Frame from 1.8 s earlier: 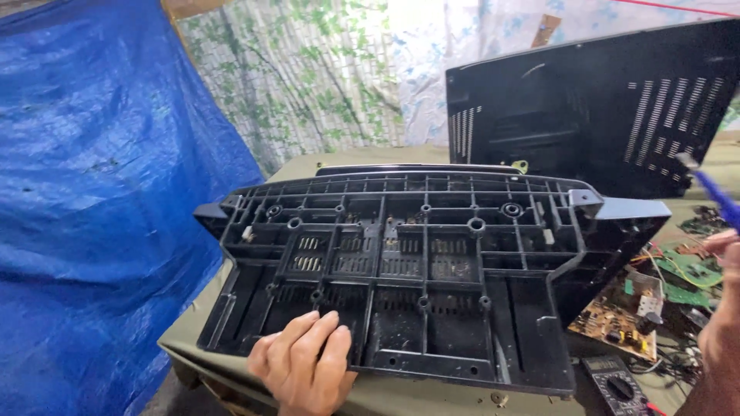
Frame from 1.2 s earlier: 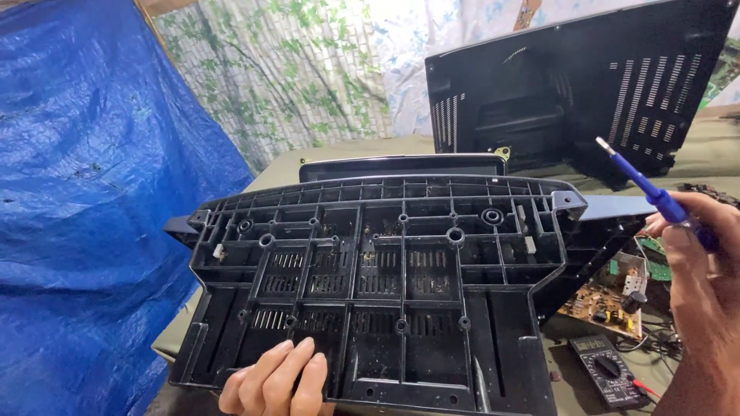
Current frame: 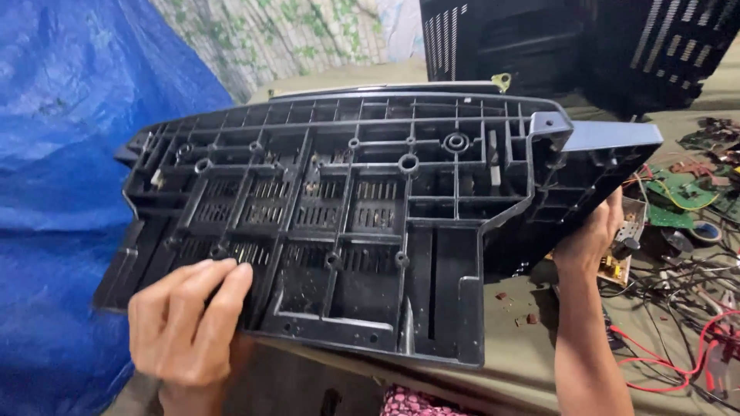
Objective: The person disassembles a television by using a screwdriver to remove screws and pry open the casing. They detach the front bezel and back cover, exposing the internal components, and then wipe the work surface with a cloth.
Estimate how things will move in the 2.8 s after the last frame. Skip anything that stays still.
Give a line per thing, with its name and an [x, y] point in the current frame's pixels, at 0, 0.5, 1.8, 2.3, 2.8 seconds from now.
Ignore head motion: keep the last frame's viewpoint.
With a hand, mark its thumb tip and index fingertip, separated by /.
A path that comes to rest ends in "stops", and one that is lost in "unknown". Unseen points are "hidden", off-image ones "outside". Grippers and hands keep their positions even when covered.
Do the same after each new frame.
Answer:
black plastic TV front casing with ribbed base: [341, 220] [367, 214] [164, 264] [232, 275] [306, 288]
blue screwdriver: [632, 182] [608, 196] hidden hidden hidden
left hand: [233, 289]/[249, 270] [264, 296]/[249, 271] [66, 338]/[29, 360] unknown
right hand: [591, 199]/[584, 184] [594, 206]/[597, 210] unknown

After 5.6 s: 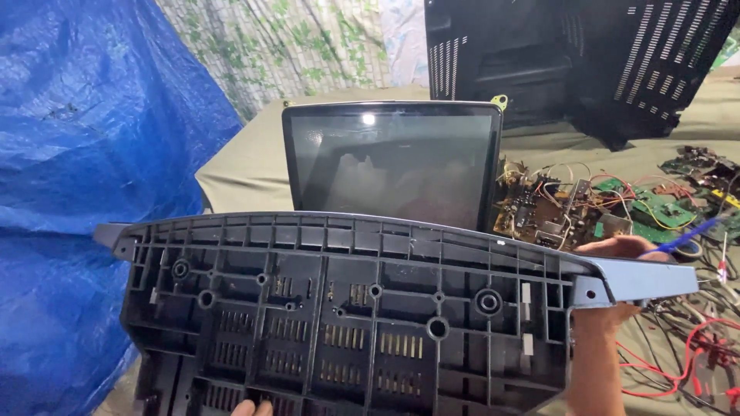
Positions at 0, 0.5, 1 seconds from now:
black plastic TV front casing with ribbed base: [358, 318] [352, 316] [337, 325]
blue screwdriver: [682, 239] [595, 254] [461, 276]

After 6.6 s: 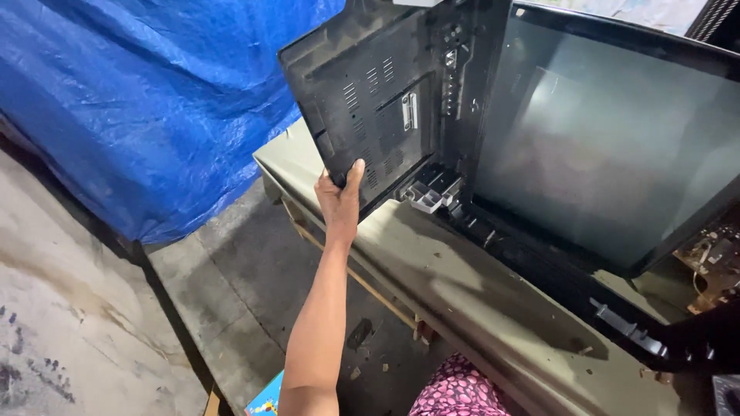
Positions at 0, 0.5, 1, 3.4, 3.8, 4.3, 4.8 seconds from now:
black plastic TV front casing with ribbed base: [445, 133] [447, 135] [454, 123] [438, 108] [442, 101] [441, 103] [442, 96]
blue screwdriver: hidden hidden hidden [487, 122] [472, 120] [443, 148] [512, 44]
left hand: [366, 163]/[357, 154] [353, 158]/[355, 170] [363, 185]/[358, 174] [365, 194]/[354, 188] [370, 188]/[354, 174] [370, 187]/[363, 181] [366, 180]/[356, 161]

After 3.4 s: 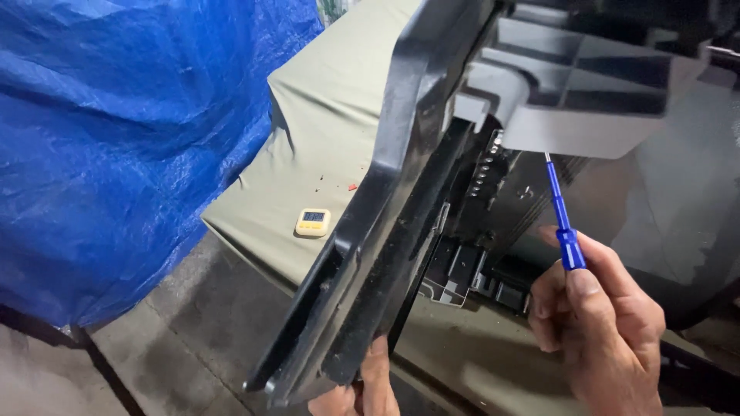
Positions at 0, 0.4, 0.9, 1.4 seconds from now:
black plastic TV front casing with ribbed base: [462, 185] [475, 185] [478, 192] [488, 193]
blue screwdriver: [564, 225] [552, 238] [508, 286] outside
left hand: [372, 334]/[353, 322] [384, 336]/[353, 315] [385, 342]/[370, 327] [379, 340]/[355, 300]
right hand: [577, 274]/[547, 232] [572, 279]/[518, 243] [535, 338]/[494, 308] outside

